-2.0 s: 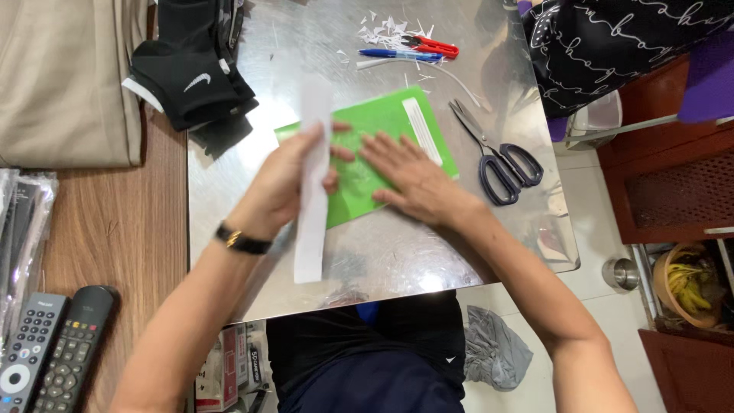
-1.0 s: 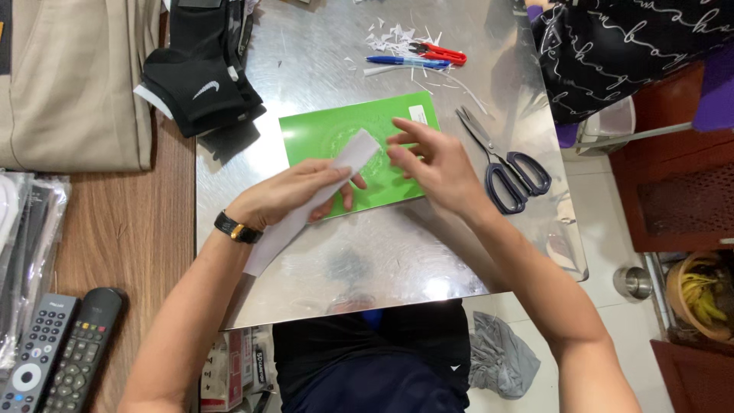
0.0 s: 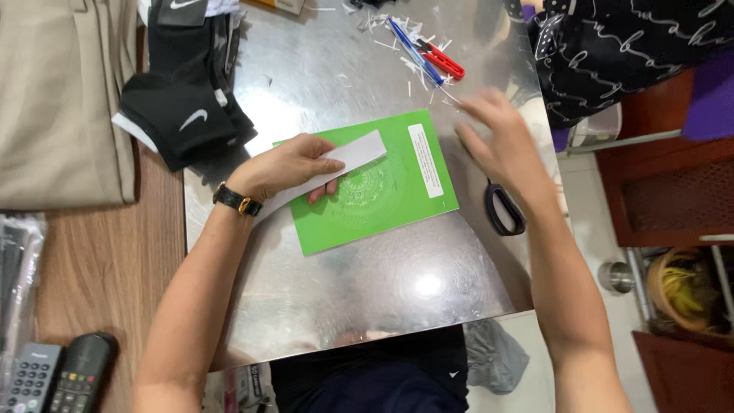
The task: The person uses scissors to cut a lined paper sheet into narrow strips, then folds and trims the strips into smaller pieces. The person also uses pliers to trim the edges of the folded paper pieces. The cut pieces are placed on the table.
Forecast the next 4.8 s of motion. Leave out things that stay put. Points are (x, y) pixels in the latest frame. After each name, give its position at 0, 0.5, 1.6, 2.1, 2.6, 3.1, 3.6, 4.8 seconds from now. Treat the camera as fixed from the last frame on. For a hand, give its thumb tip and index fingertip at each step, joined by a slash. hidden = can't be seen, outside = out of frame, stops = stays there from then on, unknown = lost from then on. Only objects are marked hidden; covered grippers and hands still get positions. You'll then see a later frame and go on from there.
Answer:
white lined paper strip: (321, 174) (319, 174) (316, 161) (335, 175) (332, 184) (331, 189) (348, 178) (350, 170)
navy-handled scissors: (499, 197) (489, 185) (391, 208) (395, 203) (391, 207) (404, 151) (398, 123) (397, 206)
left hand: (342, 167)/(343, 176) (342, 160)/(350, 161) (345, 137)/(354, 147) (367, 158)/(372, 167) (366, 167)/(368, 172) (373, 158)/(380, 169) (363, 165)/(364, 172) (364, 161)/(374, 163)
right hand: (463, 132)/(463, 110) (508, 211)/(518, 174) (419, 214)/(405, 212) (408, 207)/(399, 207) (406, 205)/(400, 219) (409, 156)/(423, 138) (397, 137)/(411, 120) (412, 200)/(398, 218)

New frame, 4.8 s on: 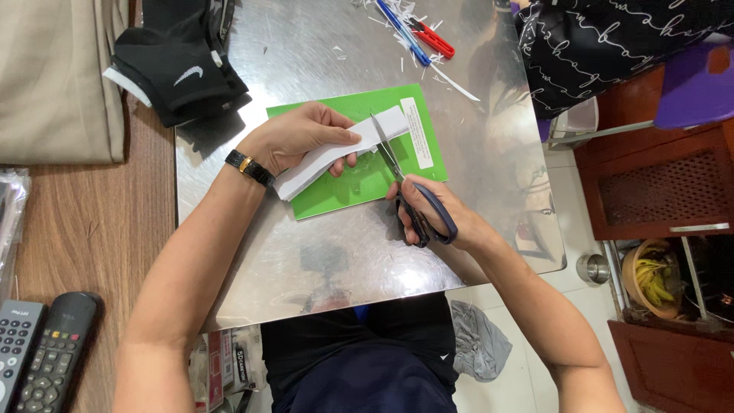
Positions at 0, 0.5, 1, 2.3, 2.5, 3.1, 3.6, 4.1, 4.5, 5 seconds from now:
white lined paper strip: (341, 147) (341, 148) (334, 152) (352, 134) (355, 134) (359, 138) (347, 141) (367, 128) (363, 109) (370, 120)
navy-handled scissors: (404, 185) (404, 185) (402, 187) (438, 182) (434, 192) (415, 175) (413, 172) (429, 84) (447, 174) (412, 165)
left hand: (356, 137)/(366, 140) (356, 137)/(365, 139) (356, 139)/(362, 144) (353, 127)/(358, 136) (355, 129)/(360, 137) (360, 130)/(368, 138) (359, 128)/(367, 134) (368, 128)/(367, 136) (352, 114)/(354, 123) (362, 121)/(368, 131)
right hand: (406, 181)/(389, 199) (406, 180)/(390, 200) (399, 182)/(390, 205) (450, 178)/(419, 195) (442, 186)/(421, 213) (418, 167)/(404, 194) (409, 170)/(406, 189) (397, 113)/(411, 89) (448, 177)/(432, 192) (414, 163)/(402, 186)

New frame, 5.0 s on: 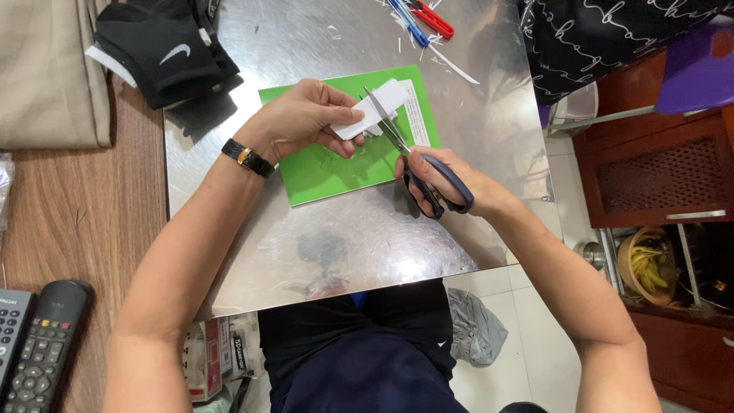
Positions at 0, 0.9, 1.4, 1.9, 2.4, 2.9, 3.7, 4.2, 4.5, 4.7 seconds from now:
navy-handled scissors: (411, 157) (492, 133) (484, 130) (494, 127) (494, 117) stops
pile of cut paper squares: (382, 122) (372, 115) (372, 105) (372, 85) (338, 24) outside outside (402, 15) (394, 15) (394, 15)
small white paper piece: hidden hidden hidden hidden hidden hidden hidden hidden (355, 8) (349, 44)
long thin paper offcut: (452, 65) (452, 65) (452, 65) (452, 65) (447, 37) outside stops
left hand: (359, 112)/(364, 123) (370, 103)/(362, 104) (360, 127)/(346, 106) (340, 94)/(341, 90) (318, 23)/(322, 19) outside outside (404, 1)/outside (364, 9)/(354, 24) (362, 39)/(352, 37)
right hand: (411, 155)/(400, 178) (473, 147)/(490, 135) (471, 150)/(488, 122) (477, 147)/(493, 122) (437, 79)/(422, 71) (402, 24)/(379, 0) (439, 90)/(454, 66) (441, 52)/(447, 32) (413, 7)/outside outside

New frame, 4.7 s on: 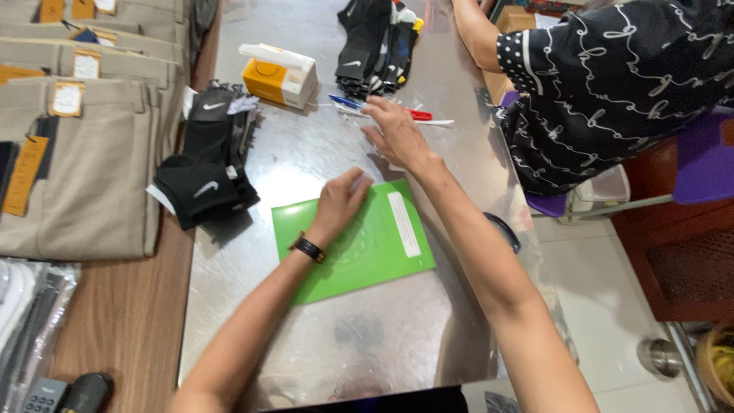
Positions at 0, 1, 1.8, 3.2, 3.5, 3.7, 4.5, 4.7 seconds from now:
red thread snips: (420, 116) (420, 116) (420, 116) (399, 98) (369, 230) (364, 242) stops
stack of black Nike socks: (376, 48) (430, 60) (446, 135) (428, 133) stops
small white paper piece: (359, 182) (364, 186) (354, 209) (358, 191) (312, 162) (331, 198) (339, 206) (334, 206)
long thin paper offcut: (431, 123) (431, 123) (431, 123) (431, 123) (431, 123) (431, 123) (389, 78) (370, 56)
left hand: (368, 179)/(362, 177) (371, 185)/(367, 183) (361, 210)/(358, 205) (361, 187)/(360, 190) (310, 165)/(314, 168) (327, 199)/(331, 205) (340, 208)/(342, 214) (338, 206)/(339, 208)
right hand: (365, 129)/(364, 111) (435, 104)/(444, 58) (424, 146)/(439, 119) (409, 97)/(408, 91) (378, 212)/(374, 204) (365, 156)/(358, 152) unknown

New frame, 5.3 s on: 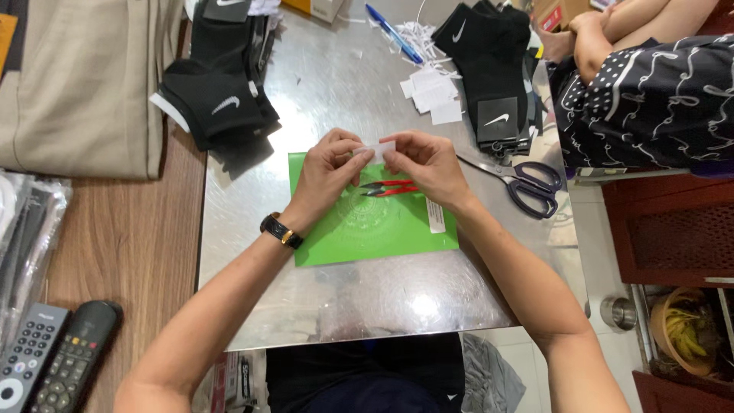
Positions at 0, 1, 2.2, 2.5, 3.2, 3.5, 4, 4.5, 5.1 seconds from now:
red thread snips: (390, 188) (390, 188) (390, 188) (390, 188) (390, 188) (390, 188) (388, 190) (386, 193) (395, 147)
small white paper piece: (378, 151) (378, 161) (375, 167) (390, 167) (393, 165) (396, 174) (391, 164) (378, 146) (346, 138)
left hand: (368, 155)/(371, 155) (367, 172)/(378, 158) (368, 173)/(360, 171) (371, 184)/(363, 172) (379, 170)/(370, 167) (373, 187)/(369, 171) (383, 189)/(374, 184) (377, 153)/(372, 151) (345, 136)/(346, 126)
right hand: (389, 154)/(384, 147) (389, 159)/(384, 152) (384, 163)/(379, 160) (407, 155)/(383, 148) (398, 159)/(395, 151) (402, 158)/(396, 155) (399, 158)/(395, 156) (387, 192)/(386, 174) (392, 158)/(384, 150)

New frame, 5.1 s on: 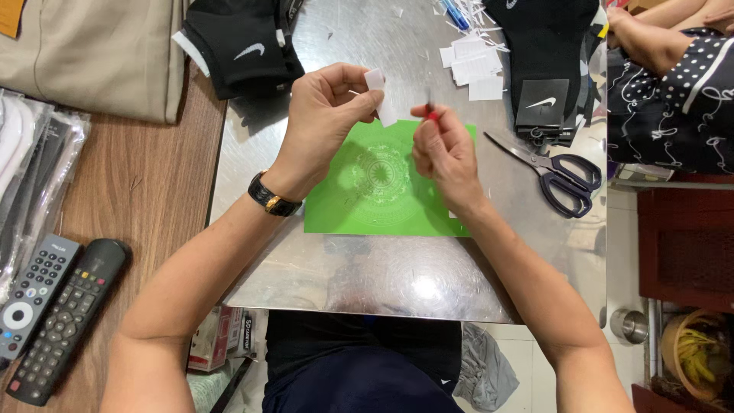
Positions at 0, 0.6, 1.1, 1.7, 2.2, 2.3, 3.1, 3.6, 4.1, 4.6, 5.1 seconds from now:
red thread snips: (431, 114) (442, 127) (422, 138) (412, 142) (409, 130) (410, 135) (413, 119) (408, 128) (412, 121) stops
small white paper piece: (381, 96) (406, 112) (392, 93) (394, 99) (394, 103) (394, 102) (387, 98) (390, 109) stops
left hand: (381, 94)/(383, 83) (390, 103)/(390, 96) (390, 104)/(391, 102) (392, 107)/(390, 108) (394, 111)/(392, 112) (394, 110)/(392, 112) (384, 106)/(387, 106) stops
right hand: (425, 126)/(416, 117) (409, 136)/(407, 144) (436, 127)/(402, 139) (423, 132)/(397, 147) (422, 132)/(401, 150) (422, 132)/(401, 149) (414, 131)/(393, 151) stops

